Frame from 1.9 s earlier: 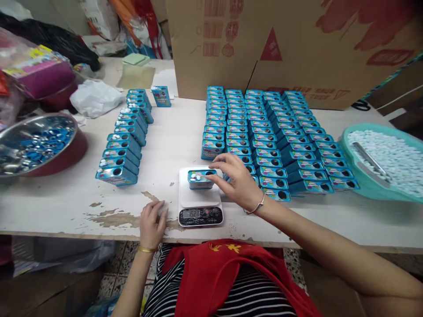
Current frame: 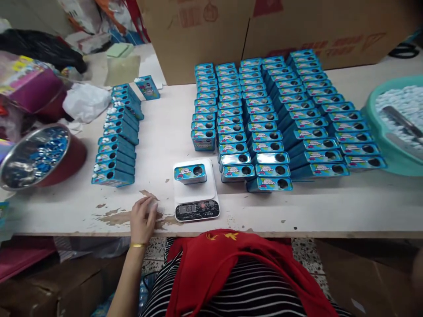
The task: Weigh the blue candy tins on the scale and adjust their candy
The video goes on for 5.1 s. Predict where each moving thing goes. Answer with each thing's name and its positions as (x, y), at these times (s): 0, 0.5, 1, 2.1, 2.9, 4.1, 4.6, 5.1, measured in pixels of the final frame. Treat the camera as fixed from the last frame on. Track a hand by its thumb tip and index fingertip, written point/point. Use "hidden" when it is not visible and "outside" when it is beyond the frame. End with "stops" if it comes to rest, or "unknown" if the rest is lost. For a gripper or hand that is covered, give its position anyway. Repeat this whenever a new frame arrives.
blue candy tin: (190, 174) (190, 174) (190, 174) (190, 174) (154, 120) (181, 95) stops
blue candy tin: (147, 87) (147, 87) (147, 87) (147, 87) (147, 87) (140, 88) (174, 161) (187, 174)
handful of white candies: hidden (267, 133) (195, 170) (202, 171) (240, 222) hidden (242, 221) (247, 234)
left hand: (156, 205)/(154, 197) (158, 207)/(154, 197) (157, 208)/(154, 199) (158, 208)/(154, 200) (152, 125)/(149, 116) (138, 90)/(136, 82) (166, 162)/(166, 154) (164, 183)/(160, 165)

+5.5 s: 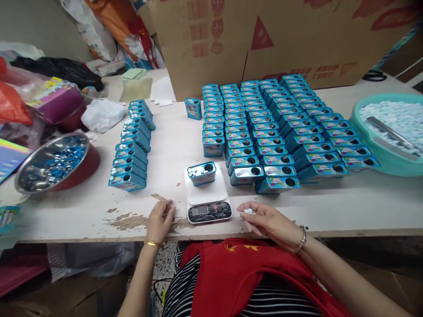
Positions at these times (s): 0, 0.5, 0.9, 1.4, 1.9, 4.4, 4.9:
handful of white candies: (249, 211) (239, 194) (230, 180) (221, 163) hidden (323, 122) (207, 166)
left hand: (174, 207)/(173, 203) (174, 204)/(174, 200) (175, 204)/(175, 199) (176, 203)/(176, 199) (198, 195)/(188, 170) (172, 210)/(165, 201) (171, 212)/(164, 203)
right hand: (241, 213)/(238, 211) (207, 169)/(205, 168) (206, 165)/(199, 163) (217, 158)/(216, 160) (225, 181)/(208, 168) (291, 118)/(289, 122) (209, 168)/(203, 167)

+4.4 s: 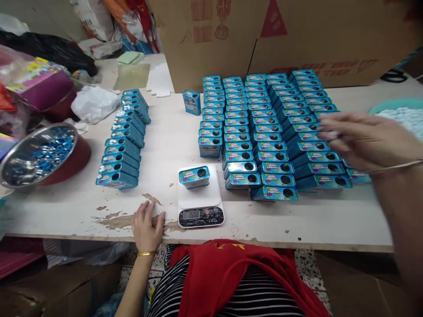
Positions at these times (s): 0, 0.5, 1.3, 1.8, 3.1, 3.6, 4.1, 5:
blue candy tin: (194, 177) (194, 177) (194, 177) (194, 177) (194, 177) (194, 176) (199, 187) (194, 179)
handful of white candies: (332, 135) (200, 172) (214, 176) (224, 179) (224, 214) (226, 214) (218, 204) (234, 217)
left hand: (162, 213)/(156, 203) (161, 214)/(154, 205) (162, 215)/(155, 206) (163, 214)/(156, 205) (185, 179)/(182, 164) (198, 186)/(192, 169) (191, 195)/(202, 187) (162, 181)/(164, 171)
right hand: (296, 126)/(294, 130) (202, 176)/(196, 173) (198, 168)/(195, 171) (219, 175)/(220, 173) (219, 201)/(213, 204) (221, 199)/(215, 204) (217, 185)/(211, 192) (229, 205)/(224, 204)

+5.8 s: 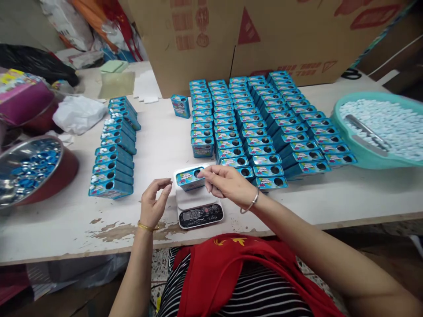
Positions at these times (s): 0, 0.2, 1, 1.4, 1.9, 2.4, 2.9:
handful of white candies: hidden hidden (238, 211) (243, 219) stops
left hand: (170, 188)/(170, 182) (167, 191)/(167, 185) (164, 193)/(164, 187) (171, 187)/(172, 180) (170, 187)/(171, 180) (172, 185)/(172, 176) (183, 192)/(175, 170)
right hand: (200, 173)/(201, 181) (193, 169)/(191, 174) (227, 196)/(222, 203) (233, 205)/(232, 211) (205, 171)/(201, 171) (234, 204)/(230, 208) (231, 205)/(226, 211)

